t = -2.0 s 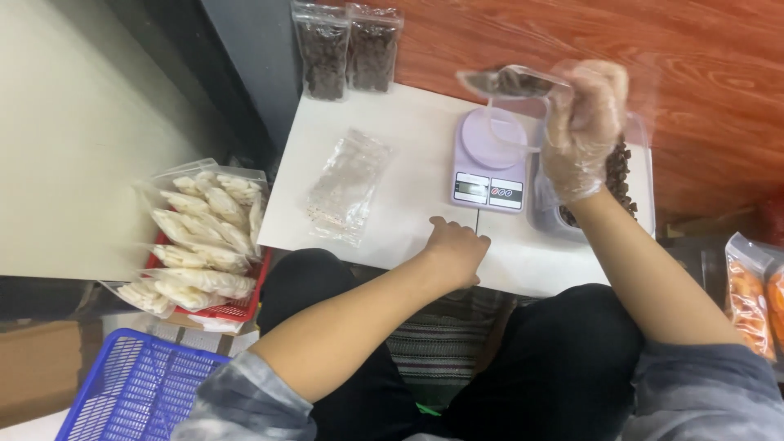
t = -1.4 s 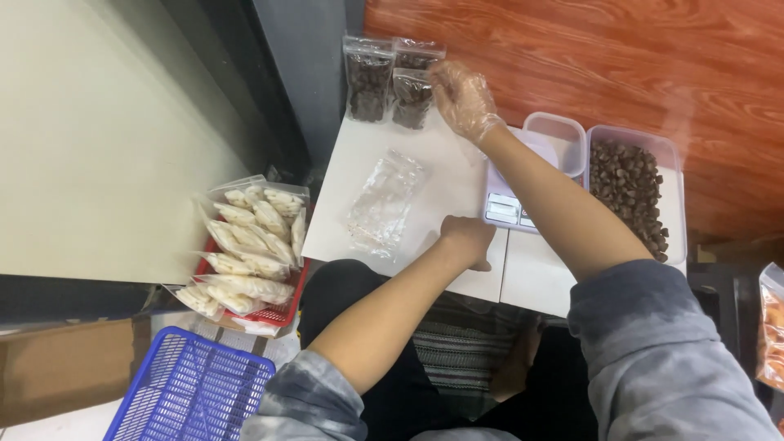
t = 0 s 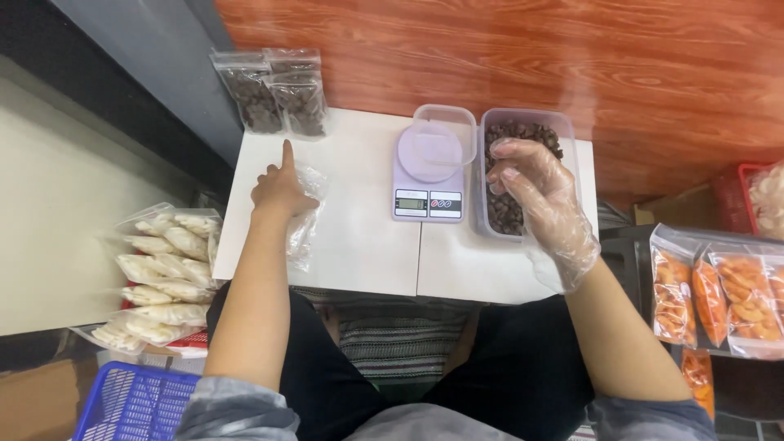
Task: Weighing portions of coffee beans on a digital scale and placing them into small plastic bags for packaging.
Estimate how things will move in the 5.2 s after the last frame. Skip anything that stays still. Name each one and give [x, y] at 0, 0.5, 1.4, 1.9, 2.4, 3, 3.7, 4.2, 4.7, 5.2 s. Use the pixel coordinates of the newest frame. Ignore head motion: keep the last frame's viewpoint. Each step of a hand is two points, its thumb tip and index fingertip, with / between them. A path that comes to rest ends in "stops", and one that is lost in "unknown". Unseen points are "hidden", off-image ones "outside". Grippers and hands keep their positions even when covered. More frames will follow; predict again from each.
small clear zip bag: [304, 214] [298, 173] [413, 164] [397, 177] [373, 188] [397, 185] [366, 153] [379, 157] [392, 163] [390, 157]
left hand: [315, 205]/[283, 144] [318, 181]/[275, 107] [434, 196]/[412, 111] [424, 205]/[412, 138] [426, 195]/[431, 162] [425, 200]/[425, 153] [392, 155]/[374, 135] [411, 176]/[380, 123] [416, 184]/[391, 129] [416, 176]/[390, 128]
right hand: [506, 170]/[496, 149] [444, 184]/[440, 174] [421, 174]/[412, 155] [429, 171]/[419, 156] [405, 199]/[404, 192] [414, 207]/[410, 203] [498, 146]/[500, 124] [479, 177]/[493, 136] [489, 151]/[493, 140] [500, 121]/[497, 124]

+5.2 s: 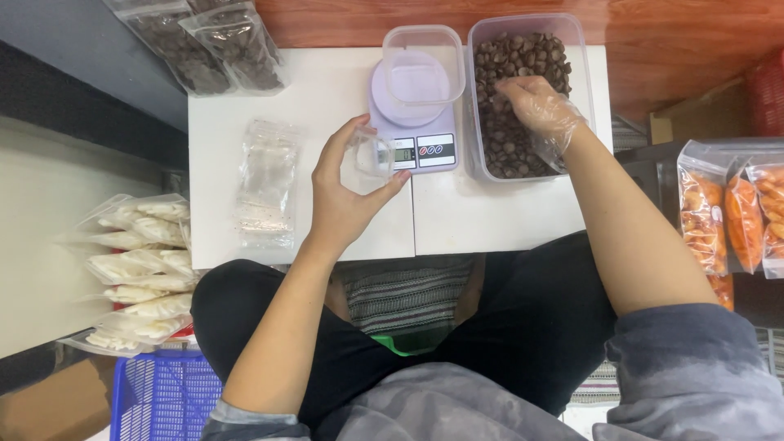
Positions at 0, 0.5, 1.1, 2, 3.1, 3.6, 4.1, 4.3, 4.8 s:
small clear zip bag: [371, 158] [376, 159] [388, 165] [422, 199] [425, 205] [426, 202] [399, 180] [322, 148] [335, 154]
left hand: [406, 173]/[367, 118] [410, 174]/[373, 120] [421, 180]/[386, 126] [448, 218]/[435, 162] [451, 222]/[438, 165] [454, 220]/[439, 171] [427, 184]/[402, 139] [358, 141]/[309, 107] [371, 148]/[325, 113]
right hand: [501, 85]/[496, 86] [527, 50]/[518, 87] [553, 36]/[524, 74] [472, 102]/[481, 153] [476, 112]/[458, 181] [486, 112]/[444, 143] [448, 111]/[446, 130] [413, 205]/[421, 212] [414, 236]/[424, 239]

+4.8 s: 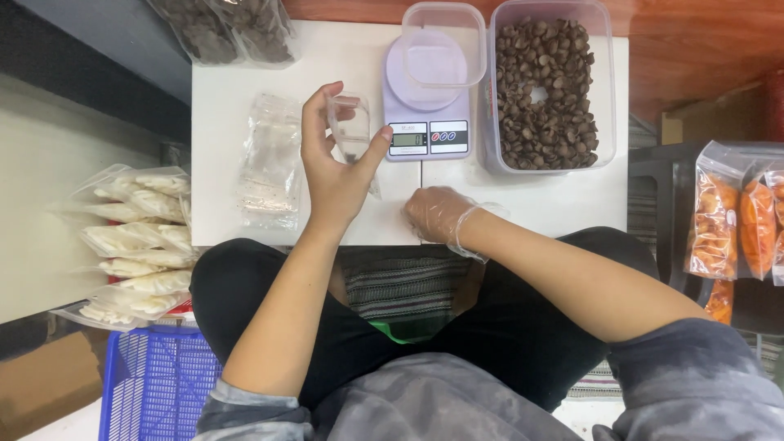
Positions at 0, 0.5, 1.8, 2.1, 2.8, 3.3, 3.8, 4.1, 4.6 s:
small clear zip bag: [350, 135] [358, 159] [386, 146] [385, 147] [394, 147] stops
left hand: [388, 131]/[342, 90] [305, 118]/[330, 81] [418, 156]/[382, 108] [417, 157]/[384, 108] [422, 161]/[392, 111] stops
right hand: [421, 225]/[431, 228] [421, 233]/[426, 226] [511, 116]/[505, 104] [525, 92]/[511, 89] [499, 120]/[491, 98] [491, 133]/[483, 94] [502, 103]/[497, 107] [507, 78]/[500, 86] [543, 37]/[541, 72]

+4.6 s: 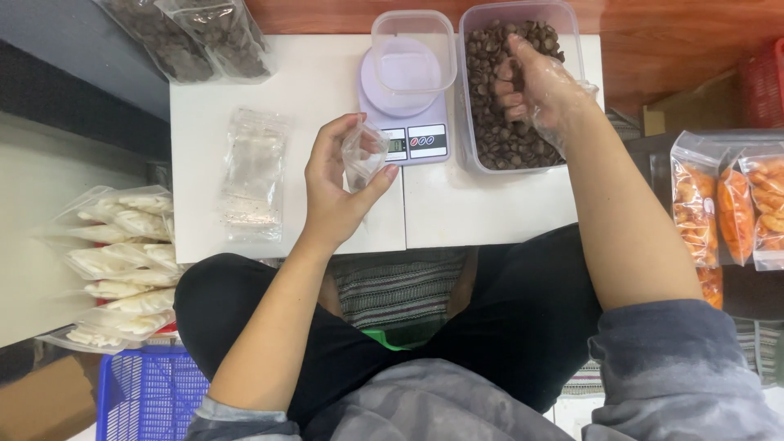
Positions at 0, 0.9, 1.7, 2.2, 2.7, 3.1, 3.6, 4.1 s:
small clear zip bag: [364, 156] [379, 168] [410, 179] [409, 177] [399, 174] [379, 161] [370, 149] [380, 149]
left hand: [393, 167]/[361, 119] [413, 180]/[382, 129] [444, 204]/[416, 142] [444, 196]/[417, 142] [437, 189]/[405, 140] [414, 168]/[376, 124] [427, 192]/[373, 112] [344, 126]/[354, 133]
right hand: [509, 38]/[509, 72] [511, 28]/[526, 59] [439, 141]/[430, 157] [440, 155]/[400, 153] [453, 142]/[405, 124] [435, 127]/[409, 123] [398, 167]/[375, 165] [421, 158]/[404, 159]

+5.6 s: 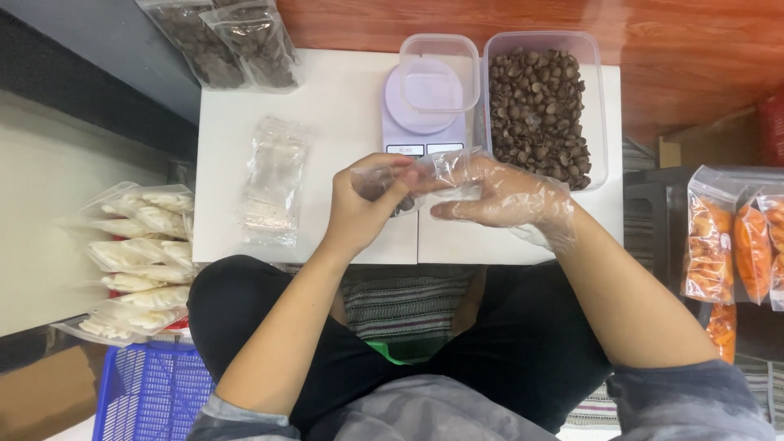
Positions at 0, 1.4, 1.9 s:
small clear zip bag: [414, 179] [406, 164] [409, 165]
left hand: [418, 173]/[414, 160] [412, 175]/[400, 154] [410, 179]/[399, 156]
right hand: [431, 211]/[399, 191] [436, 191]/[409, 155] [437, 202]/[400, 171]

